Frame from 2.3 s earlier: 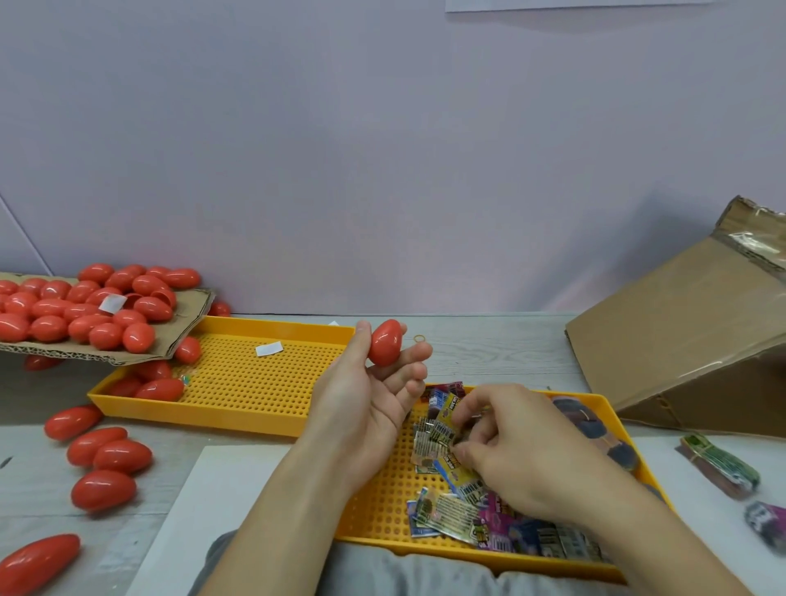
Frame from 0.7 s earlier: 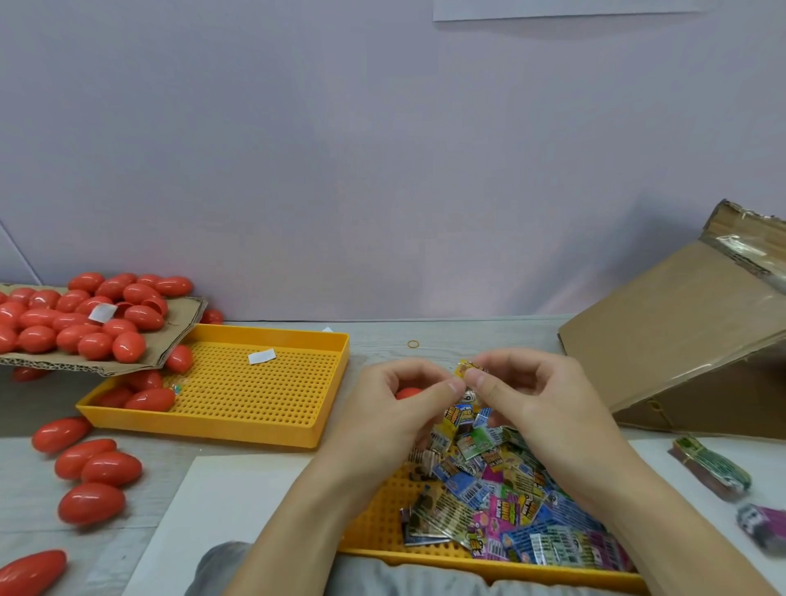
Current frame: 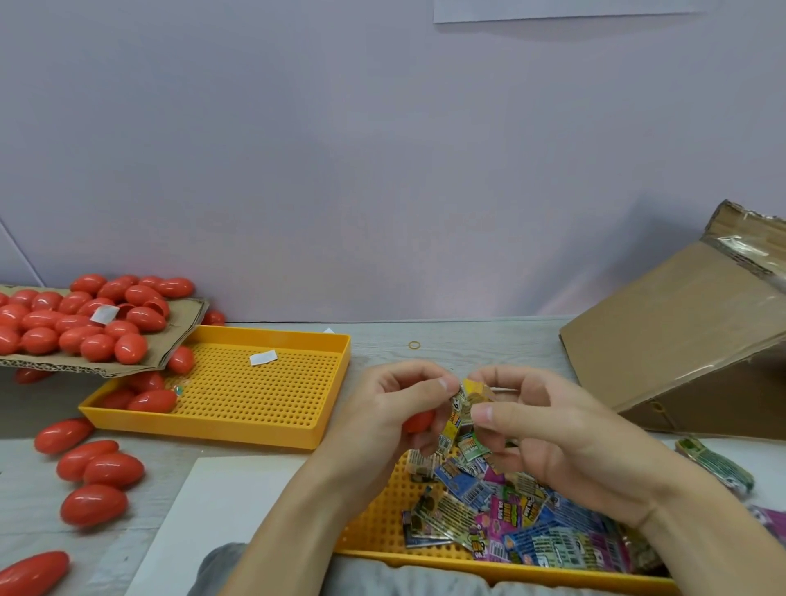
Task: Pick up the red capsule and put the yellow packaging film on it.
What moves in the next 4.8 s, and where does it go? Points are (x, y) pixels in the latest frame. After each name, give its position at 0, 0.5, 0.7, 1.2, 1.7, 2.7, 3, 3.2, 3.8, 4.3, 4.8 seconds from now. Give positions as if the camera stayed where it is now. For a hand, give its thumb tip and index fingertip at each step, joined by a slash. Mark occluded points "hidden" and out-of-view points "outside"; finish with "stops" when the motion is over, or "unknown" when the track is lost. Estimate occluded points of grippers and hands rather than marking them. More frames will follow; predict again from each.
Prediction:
red capsule: (419, 419) (423, 426) (420, 378) (450, 377) (453, 387) (452, 389) (447, 371) (451, 375) (447, 387) (447, 385) (455, 391)
yellow packaging film: (474, 393) (474, 391) (485, 356) (471, 372) (471, 382) (465, 383) (463, 361) (463, 365) (454, 379) (456, 377) (471, 384)
left hand: (460, 387)/(459, 405) (469, 385)/(466, 411) (434, 372)/(446, 355) (470, 388)/(462, 361) (478, 405)/(461, 363) (477, 394)/(480, 369) (467, 376)/(460, 354) (472, 375)/(467, 361) (472, 390)/(478, 393) (469, 385)/(467, 363) (482, 413)/(467, 374)
right hand: (467, 421)/(451, 397) (469, 378)/(464, 396) (493, 354)/(484, 375) (484, 358)/(475, 369) (473, 362)/(473, 375) (467, 363)/(465, 380) (441, 396)/(456, 352) (446, 395)/(462, 361) (442, 416)/(447, 372) (444, 405)/(445, 359) (473, 365)/(472, 368)

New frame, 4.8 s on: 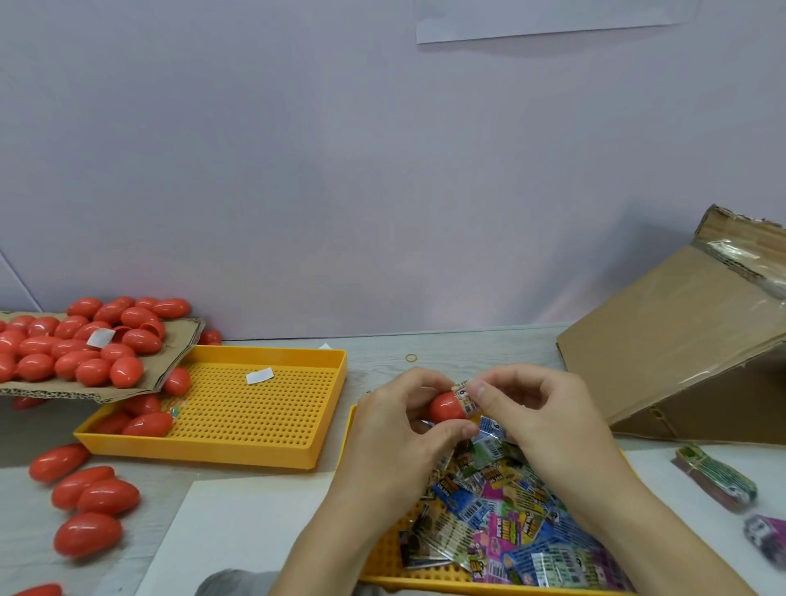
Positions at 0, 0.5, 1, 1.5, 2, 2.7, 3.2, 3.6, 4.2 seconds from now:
red capsule: (450, 406) (444, 412) (434, 393) (443, 398) (442, 400) (452, 401) (461, 397) (433, 376) (506, 326)
yellow packaging film: (465, 398) (457, 407) (447, 380) (452, 385) (442, 391) (455, 392) (462, 393) (435, 376) (506, 329)
left hand: (478, 427)/(461, 388) (478, 425)/(464, 389) (462, 396)/(453, 372) (466, 396)/(461, 389) (466, 383)/(470, 420) (448, 367)/(480, 403) (454, 371)/(478, 389) (428, 354)/(456, 366) (459, 364)/(467, 357)
right hand: (466, 379)/(465, 382) (457, 388)/(454, 399) (438, 417)/(448, 369) (440, 424)/(451, 376) (444, 426)/(437, 376) (437, 416)/(433, 387) (433, 412)/(430, 365) (417, 405)/(429, 361) (496, 345)/(505, 315)

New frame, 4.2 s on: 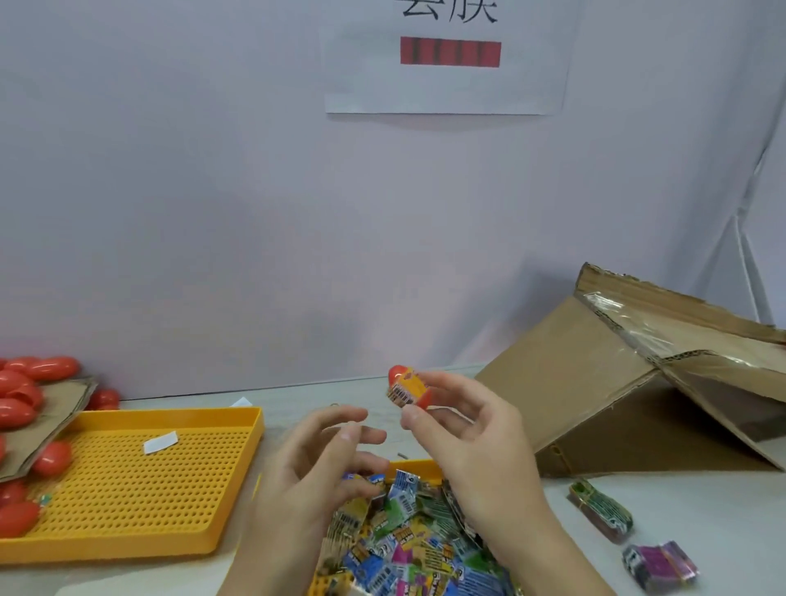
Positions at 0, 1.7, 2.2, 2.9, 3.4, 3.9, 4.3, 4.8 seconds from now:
red capsule: (104, 399) hidden hidden (181, 388) (324, 450) (300, 453) (300, 457) (310, 498)
yellow packaging film: outside outside outside outside outside outside (355, 544) (364, 449)
left hand: (362, 429)/(372, 419) (122, 401)/(125, 406) unknown
right hand: (399, 406)/(406, 376) (382, 466)/(370, 487) (394, 467)/(376, 478) (400, 460)/(382, 470) (380, 512)/(375, 529) outside/(355, 594) (353, 540)/(355, 528) (371, 447)/(368, 471)

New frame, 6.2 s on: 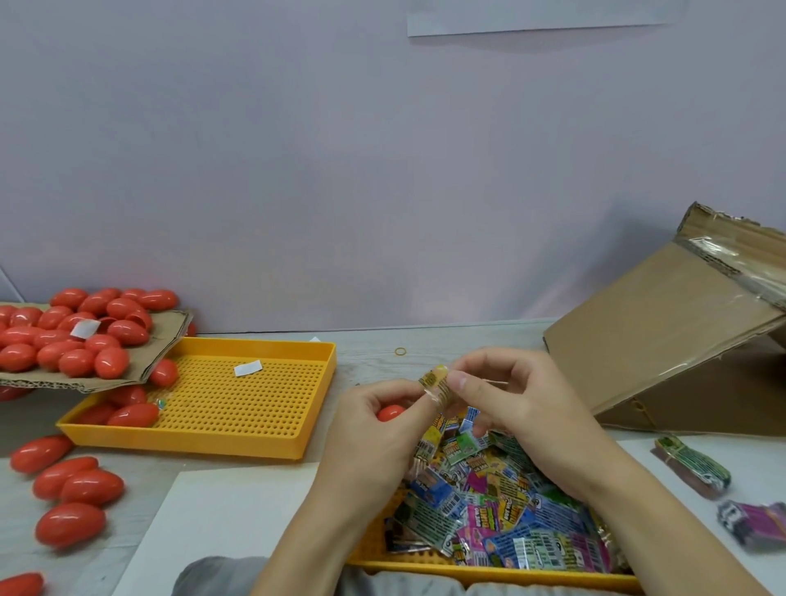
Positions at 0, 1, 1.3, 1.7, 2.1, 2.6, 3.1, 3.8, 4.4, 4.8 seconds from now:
red capsule: (392, 413) (381, 406) (408, 399) (423, 391) (419, 378) (422, 386) (419, 378) (424, 388) (435, 398) (433, 399)
yellow packaging film: (436, 385) (440, 375) (465, 354) (443, 366) (460, 356) (454, 360) (453, 361) (440, 376) (451, 392) (449, 390)
left hand: (445, 388)/(451, 409) (434, 379)/(445, 390) (410, 385)/(420, 376) (448, 395)/(421, 368) (429, 375)/(419, 364) (433, 382)/(428, 369) (429, 377)/(423, 363) (445, 393)/(436, 369) (464, 407)/(448, 380) (467, 412)/(449, 380)
right hand: (447, 376)/(439, 386) (450, 366)/(445, 384) (475, 350)/(471, 371) (452, 367)/(453, 381) (472, 356)/(470, 373) (464, 358)/(460, 379) (469, 358)/(466, 382) (450, 386)/(450, 386) (447, 363)/(444, 374) (451, 363)/(445, 374)

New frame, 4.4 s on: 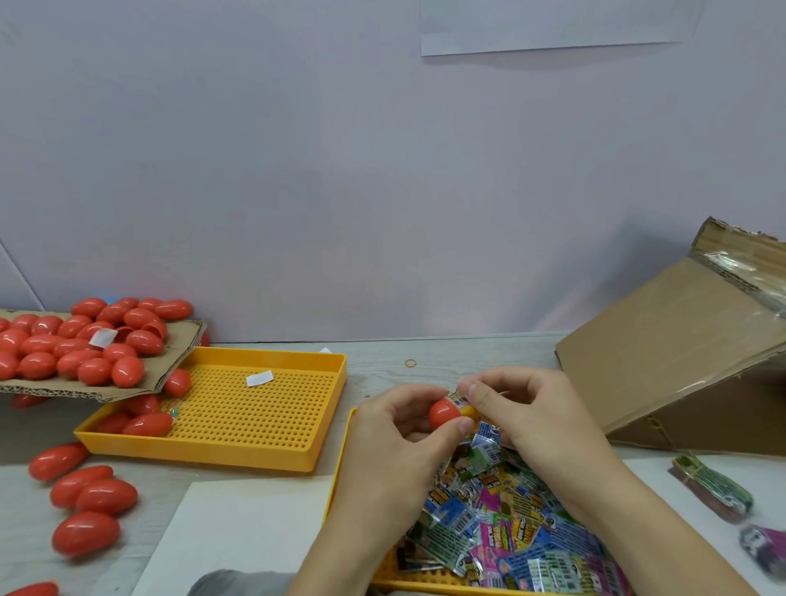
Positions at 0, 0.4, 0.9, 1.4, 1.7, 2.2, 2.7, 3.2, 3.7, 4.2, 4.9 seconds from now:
red capsule: (447, 413) (446, 414) (439, 414) (434, 399) (415, 411) (434, 410) (438, 408) (432, 396) (431, 402) (429, 386) (734, 247)
yellow packaging film: (463, 407) (461, 404) (451, 401) (445, 385) (420, 398) (436, 403) (437, 410) (430, 396) (432, 400) (430, 387) hidden
left hand: (477, 423)/(460, 394) (481, 428)/(462, 394) (472, 412)/(473, 392) (456, 401)/(449, 385) (452, 388)/(459, 397) (415, 378)/(455, 409) (423, 383)/(464, 414) (440, 379)/(463, 402) (420, 382)/(464, 398) (433, 391)/(430, 379) (393, 396)/(408, 390)
right hand: (460, 377)/(456, 388) (463, 377)/(458, 388) (455, 389)/(449, 393) (433, 421)/(440, 381) (414, 432)/(415, 391) (419, 428)/(409, 389) (421, 429)/(415, 407) (421, 421)/(416, 406) (412, 425)/(414, 370) (438, 399)/(431, 357) (695, 232)/(661, 260)

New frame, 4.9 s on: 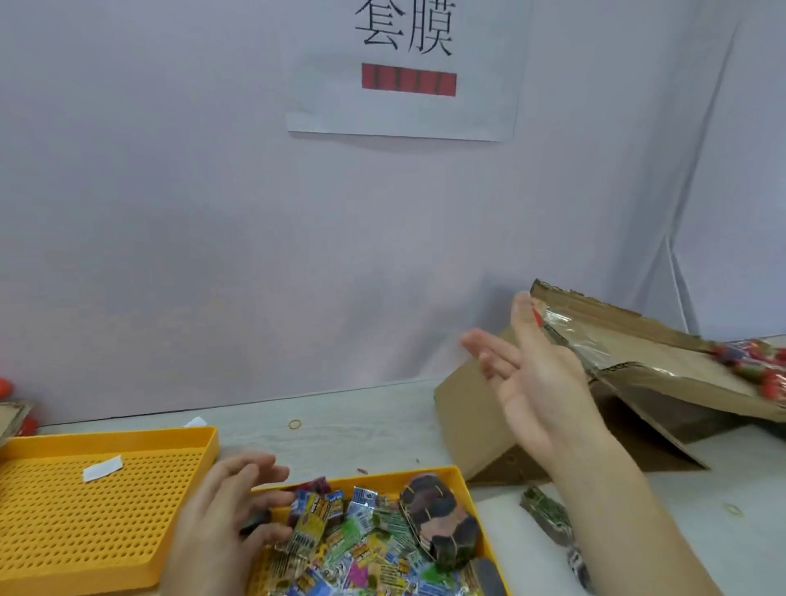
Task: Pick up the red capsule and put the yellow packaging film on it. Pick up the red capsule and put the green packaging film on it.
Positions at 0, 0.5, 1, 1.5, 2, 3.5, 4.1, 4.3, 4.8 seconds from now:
red capsule: outside outside (46, 374) (115, 352) (274, 508) hidden (259, 483) (264, 486) (281, 473)
green packaging film: outside outside outside outside outside (338, 478) (328, 463) (333, 464) (362, 437)
left hand: (261, 474)/(276, 467) (124, 440)/(136, 430) (10, 387)/outside (112, 354)/(117, 353) (288, 476)/(309, 473) (335, 475)/(328, 500) (316, 444)/(327, 448) (320, 449)/(328, 455) (308, 470)/(313, 445)
right hand: (510, 305)/(491, 325) (332, 493)/(314, 490) (334, 490)/(318, 496) (327, 502)/(313, 518) outside (340, 470)/(342, 445) (328, 490)/(325, 476) (335, 483)/(328, 471) (361, 423)/(352, 434)

